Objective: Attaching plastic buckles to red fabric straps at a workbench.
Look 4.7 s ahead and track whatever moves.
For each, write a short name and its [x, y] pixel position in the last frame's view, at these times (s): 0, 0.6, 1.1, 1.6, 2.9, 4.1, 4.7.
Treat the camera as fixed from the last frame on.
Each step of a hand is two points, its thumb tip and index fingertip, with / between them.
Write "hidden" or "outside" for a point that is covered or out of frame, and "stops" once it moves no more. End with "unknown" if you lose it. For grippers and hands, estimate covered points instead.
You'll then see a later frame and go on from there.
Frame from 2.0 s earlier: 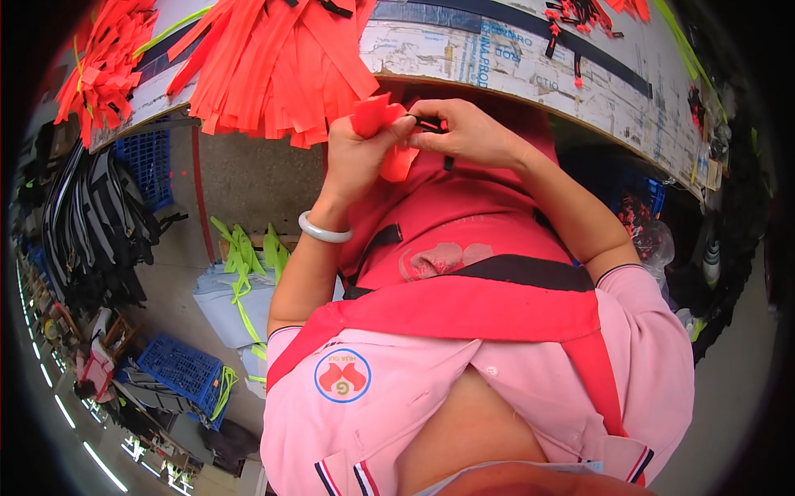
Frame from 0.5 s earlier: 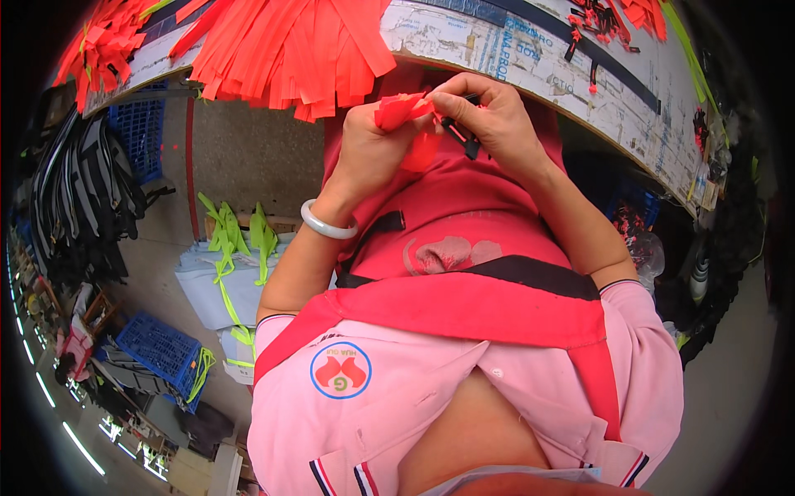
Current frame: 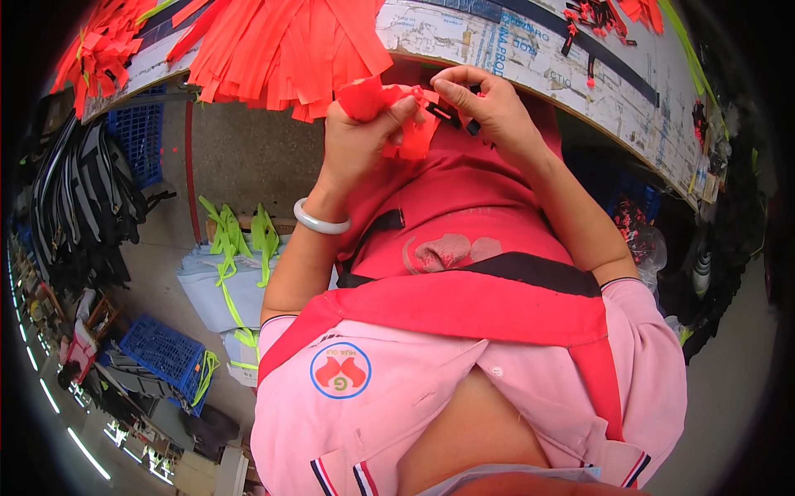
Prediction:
bunch of red fabric straps: [370, 109] [361, 106] [362, 108] [375, 118] [379, 126] [445, 117] [438, 111]
red fabric strap: [416, 118] [419, 126] [412, 122] [418, 131] [409, 121] [476, 119] [476, 120]
black plastic buckle: [441, 114] [409, 139] [421, 141] [435, 133] [419, 140] [476, 93] [468, 108]
handful of black plastic buckles: [473, 126] [471, 154] [467, 154] [457, 152] [450, 164] hidden hidden
left hand: [411, 102]/[416, 96] [401, 107]/[411, 104] [402, 112]/[412, 109] [415, 122]/[416, 115] [413, 123]/[421, 111] [458, 77]/[470, 82] [458, 80]/[462, 78]
right hand: [438, 91]/[435, 94] [431, 118]/[431, 121] [428, 118]/[431, 118] [423, 114]/[421, 103] [421, 122]/[421, 107] [473, 66]/[478, 73] [472, 73]/[473, 82]

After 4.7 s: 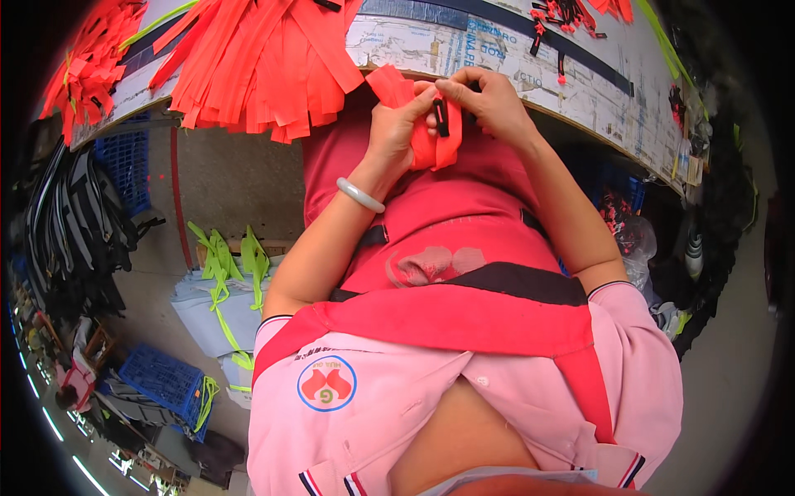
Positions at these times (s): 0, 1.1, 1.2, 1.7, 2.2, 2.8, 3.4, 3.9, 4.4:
bunch of red fabric straps: [412, 122] [365, 159] [363, 158] [355, 115] [368, 120] [347, 118] [405, 143] [373, 132] [372, 146]
red fabric strap: [450, 126] [217, 39] [231, 32] hidden hidden hidden hidden hidden hidden
black plastic buckle: [441, 115] outside outside hidden hidden hidden hidden hidden hidden
red fabric strap: hidden hidden hidden hidden [382, 121] [385, 133] [370, 105] [391, 174] [399, 175]
handful of black plastic buckles: hidden hidden hidden [405, 102] [421, 118] [441, 141] hidden hidden [459, 147]
left hand: [429, 89]/[433, 87] [345, 111]/[350, 111] [346, 110]/[351, 112] [386, 105]/[384, 105] [375, 101]/[401, 107] [381, 107]/[376, 99] [412, 127]/[411, 115] [411, 138]/[410, 139] [408, 145]/[408, 143]
right hand: [442, 81]/[445, 89] outside outside [369, 96]/[369, 94] [391, 88]/[387, 89] [399, 103]/[399, 101] [392, 119]/[391, 135] [392, 92]/[394, 111] [413, 96]/[397, 107]

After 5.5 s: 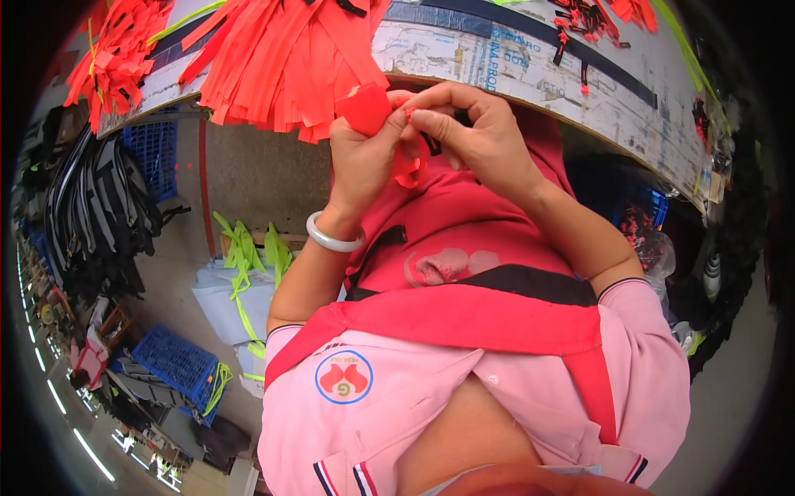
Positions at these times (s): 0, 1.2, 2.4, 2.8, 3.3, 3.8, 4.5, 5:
bunch of red fabric straps: [370, 118] [391, 122] [362, 124] [364, 124] [361, 123] [361, 120] [358, 122] [354, 124]
black plastic buckle: [430, 140] [451, 144] [412, 156] [411, 157] [414, 155] [415, 145] [408, 155] [404, 153]
handful of black plastic buckles: [462, 122] [490, 164] [494, 175] [472, 122] [486, 171] [483, 168] [479, 175] [478, 174]
left hand: [405, 107]/[413, 99] [426, 122]/[434, 117] [399, 124]/[411, 118] [403, 127]/[411, 120] [399, 125]/[405, 123] [397, 116]/[408, 115] [392, 125]/[403, 118] [387, 123]/[396, 120]
right hand: [424, 120]/[413, 119] [433, 109]/[437, 117] [429, 134]/[434, 135] [429, 135]/[434, 135] [426, 127]/[428, 128] [425, 120]/[425, 121] [420, 130]/[420, 131] [417, 130]/[419, 131]

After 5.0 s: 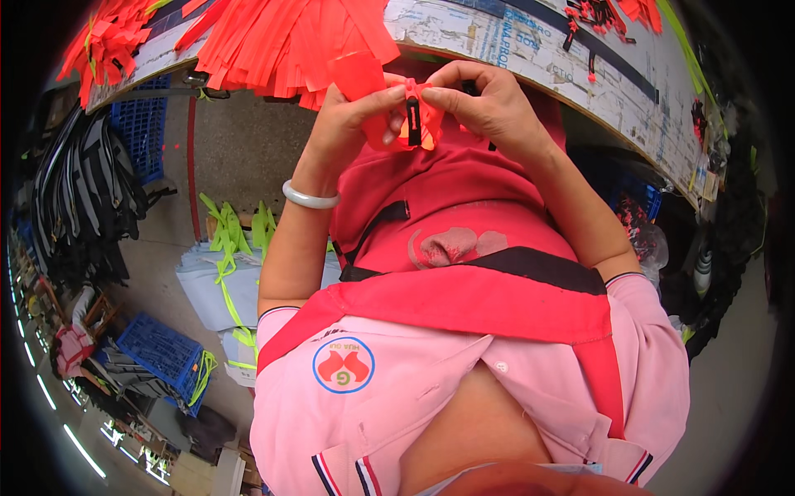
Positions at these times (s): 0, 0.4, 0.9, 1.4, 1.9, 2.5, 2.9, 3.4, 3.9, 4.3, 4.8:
bunch of red fabric straps: [363, 87] [366, 88] [373, 92] [377, 91] [394, 98] [402, 92] [418, 94] [458, 107] [460, 106] [421, 79] [410, 104]
red fabric strap: [425, 119] [427, 118] [424, 120] [427, 119] [426, 124] [426, 121] [437, 119] [494, 121] [477, 115] [480, 111] [456, 81]
black plastic buckle: [414, 119] [416, 121] [427, 114] [429, 117] [441, 122] [440, 120] [449, 121] [485, 88] [471, 82] [462, 99] [417, 29]
handful of black plastic buckles: [491, 144] [492, 144] [488, 145] [476, 90] [476, 107] [477, 99] [486, 94] hidden hidden hidden [480, 102]
left hand: [399, 87]/[407, 86] [405, 89]/[412, 90] [411, 96]/[420, 94] [413, 94]/[422, 91] [425, 104]/[430, 98] [432, 102]/[435, 98] [439, 101]/[445, 97] [467, 75]/[476, 77] [463, 72]/[476, 72] [460, 74]/[462, 70] [418, 55]/[423, 52]
right hand: [430, 95]/[431, 97] [434, 97]/[435, 100] [434, 92]/[430, 90] [436, 92]/[436, 90] [430, 110]/[434, 94] [436, 102]/[441, 87] [447, 98]/[450, 88] [483, 64]/[483, 70] [472, 54]/[481, 58] [471, 80]/[473, 83] [452, 103]/[445, 92]

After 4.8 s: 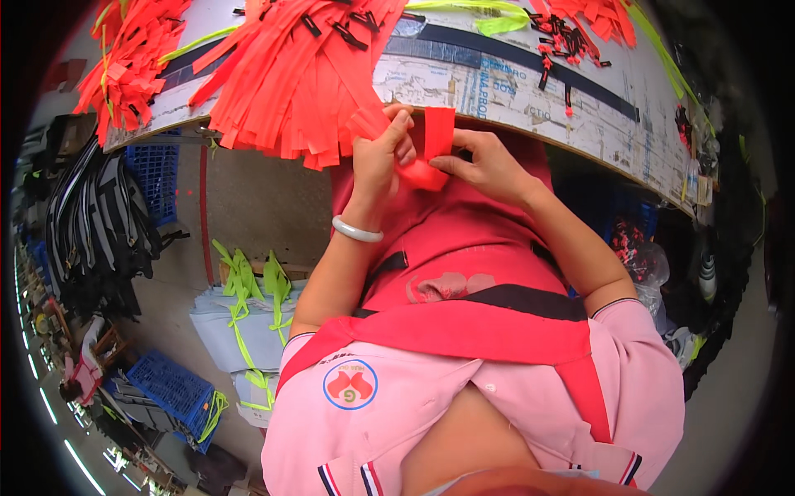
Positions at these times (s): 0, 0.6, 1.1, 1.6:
bunch of red fabric straps: [400, 161] [402, 187] [404, 171] [408, 167]
red fabric strap: [439, 136] [302, 57] hidden hidden
black plastic buckle: [402, 89] [352, 31] hidden hidden
handful of black plastic buckles: [461, 154] [439, 126] [421, 104] [438, 120]
left hand: [403, 115]/[408, 111] [387, 148]/[394, 150] [404, 140]/[407, 139] [417, 147]/[422, 144]
right hand: [436, 158]/[430, 148] [358, 11]/[360, 11] [391, 115]/[381, 109] [412, 126]/[408, 118]

